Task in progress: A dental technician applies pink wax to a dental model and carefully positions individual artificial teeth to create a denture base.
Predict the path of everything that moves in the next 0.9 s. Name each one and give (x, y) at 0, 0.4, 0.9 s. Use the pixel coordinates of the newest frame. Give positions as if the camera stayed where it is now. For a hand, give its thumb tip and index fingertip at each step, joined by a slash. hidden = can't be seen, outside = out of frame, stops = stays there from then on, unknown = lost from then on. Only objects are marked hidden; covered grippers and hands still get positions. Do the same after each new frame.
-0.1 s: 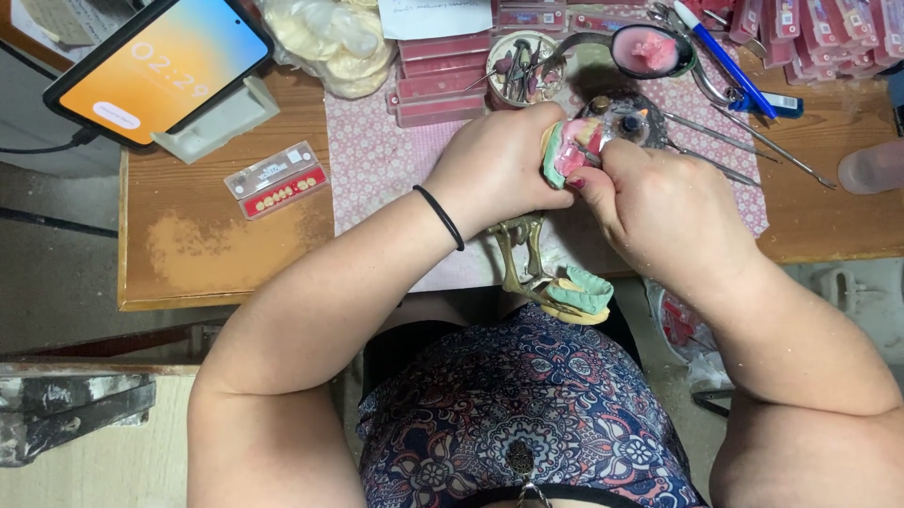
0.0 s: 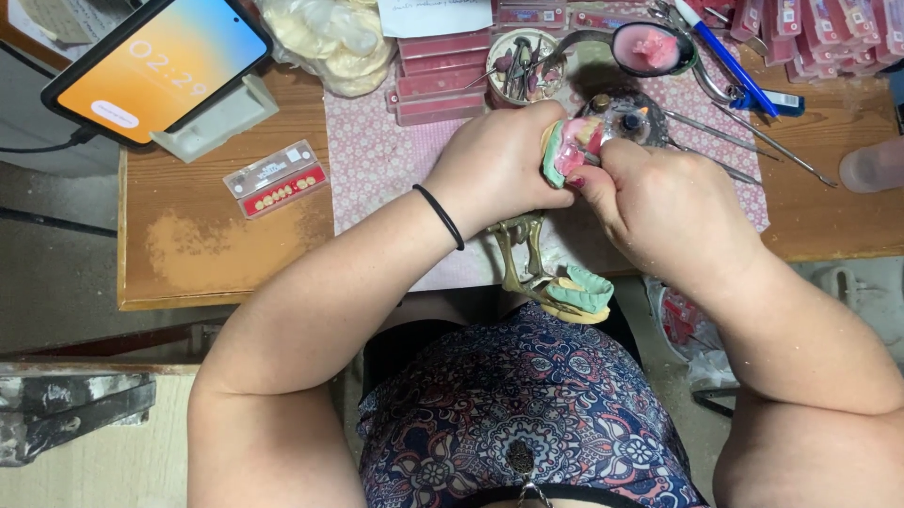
right hand: (578, 174)/(616, 182) (578, 173)/(613, 180) (574, 177)/(612, 207)

